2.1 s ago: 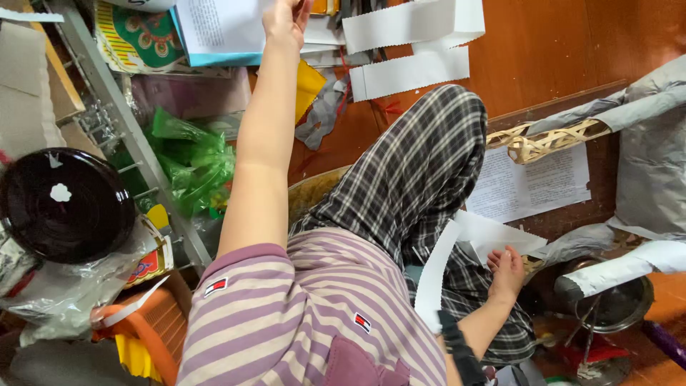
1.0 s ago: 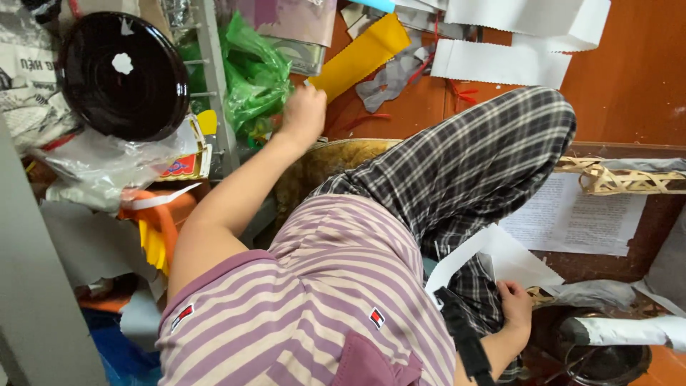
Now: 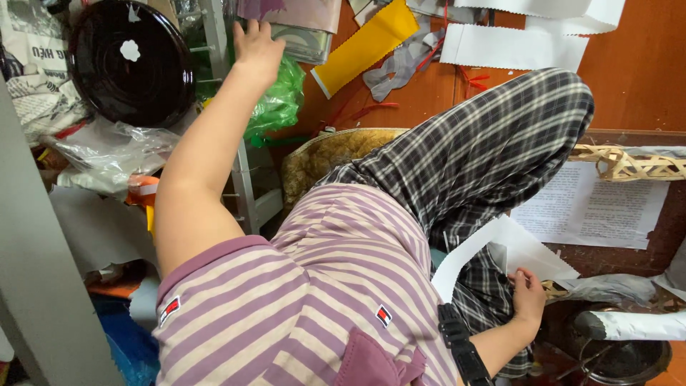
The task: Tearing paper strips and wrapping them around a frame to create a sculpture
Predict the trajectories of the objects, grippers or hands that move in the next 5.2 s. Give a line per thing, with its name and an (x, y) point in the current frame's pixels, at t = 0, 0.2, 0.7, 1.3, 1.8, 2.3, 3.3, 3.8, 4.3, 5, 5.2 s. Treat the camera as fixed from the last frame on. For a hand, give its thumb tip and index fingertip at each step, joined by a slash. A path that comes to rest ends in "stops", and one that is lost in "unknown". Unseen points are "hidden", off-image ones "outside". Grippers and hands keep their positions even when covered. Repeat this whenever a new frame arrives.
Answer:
green plastic bag: (274, 102) (275, 104) (339, 86) (308, 108) (311, 107) (296, 107) (299, 104) (296, 116) (276, 99) (247, 86) (253, 74)
left hand: (265, 72)/(278, 46) (292, 65)/(312, 63) (385, 41)/outside (305, 157)/(306, 155) (265, 81)/(273, 65) (275, 131)/(274, 134) (313, 133)/(312, 134) (336, 111)/(319, 118) (329, 130)/(343, 86) (316, 101)/(309, 75) (291, 119)/(289, 112)

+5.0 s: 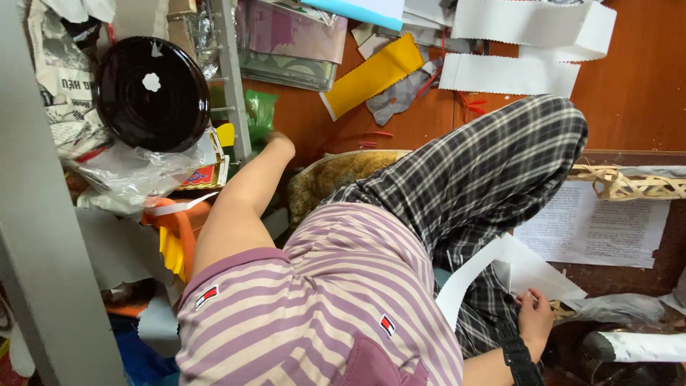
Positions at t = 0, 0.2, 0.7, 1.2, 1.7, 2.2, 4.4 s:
left hand: (323, 127)/(316, 103) (298, 144)/(296, 137) (404, 26)/(399, 30) (438, 51)/(438, 47) (469, 70)/(491, 55) (452, 25)/(464, 7) (552, 168)/(570, 146)

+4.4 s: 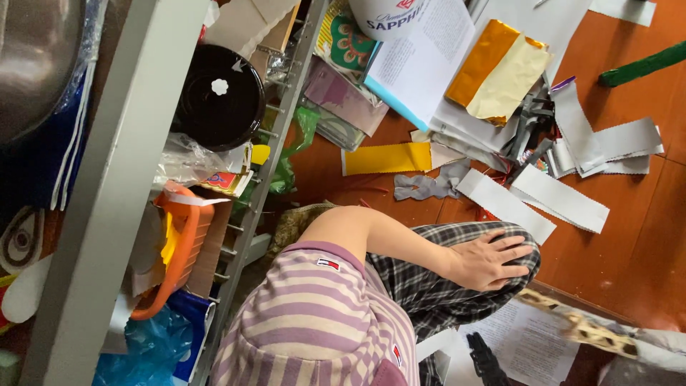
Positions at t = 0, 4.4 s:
left hand: (508, 282)/(525, 270) (521, 262)/(523, 233)

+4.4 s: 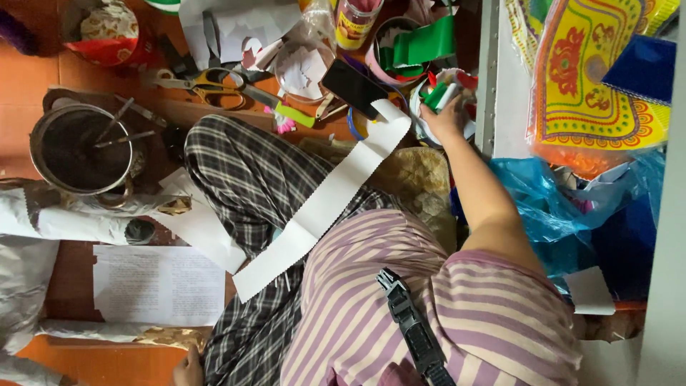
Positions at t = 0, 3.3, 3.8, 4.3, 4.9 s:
paper-wrapped bamboo horse frame: (32, 273) (32, 273) (32, 273) (32, 273) outside
green and white paper scraps: (439, 99) (444, 123) (451, 120) (468, 115) (468, 115)
right hand: (422, 105)/(466, 93) (438, 103)/(446, 79) (441, 106)/(447, 92) (385, 57)/(387, 53) (198, 248)/(192, 245)

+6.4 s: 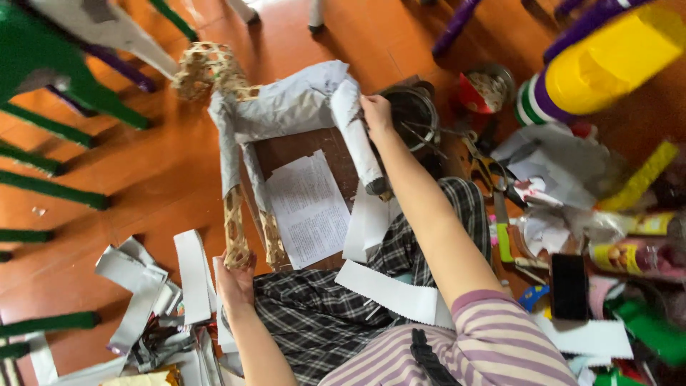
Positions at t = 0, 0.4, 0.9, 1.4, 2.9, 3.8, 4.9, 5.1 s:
grey paper sheet: (555, 161) (555, 161) (555, 161) (555, 161) (606, 172) (633, 170) (639, 170) (627, 168)
left hand: (216, 255)/(229, 248) (221, 255)/(233, 246) (235, 254)/(231, 243) (230, 250)/(233, 248) (246, 263)/(239, 272) stops
right hand: (361, 96)/(361, 98) (361, 100)/(363, 107) (391, 138)/(395, 133) (421, 177)/(419, 154) (607, 176)/(598, 168) (617, 165)/(616, 164) (586, 177)/(617, 162) (575, 178)/(587, 161)

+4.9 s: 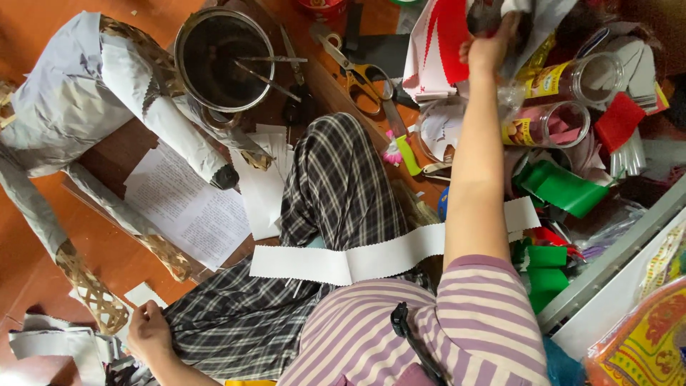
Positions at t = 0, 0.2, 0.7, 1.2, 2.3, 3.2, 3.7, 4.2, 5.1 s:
paper-wrapped bamboo horse frame: (73, 113) (73, 113) (73, 113) (73, 113) (47, 143) outside stops
black paper strip: hidden hidden hidden (470, 24) (553, 39) (263, 280) (228, 297) (238, 317) (267, 342)
grey paper sheet: (531, 24) (518, 26) (526, 24) (506, 8) stops
left hand: (147, 302)/(153, 308) (147, 303)/(153, 310) (148, 305)/(154, 309) (145, 308)/(153, 313) (140, 307)/(143, 307) (127, 368)/(77, 385) (161, 359)/(124, 370) (244, 327)/(241, 323) (260, 331)/(266, 331)
right hand: (483, 46)/(512, 12) (473, 48)/(480, 24) (478, 56)/(495, 21) (458, 36)/(468, 31) (600, 9)/outside (253, 262)/(252, 254) (226, 261)/(225, 251) (219, 282)/(208, 266) (255, 321)/(261, 325)

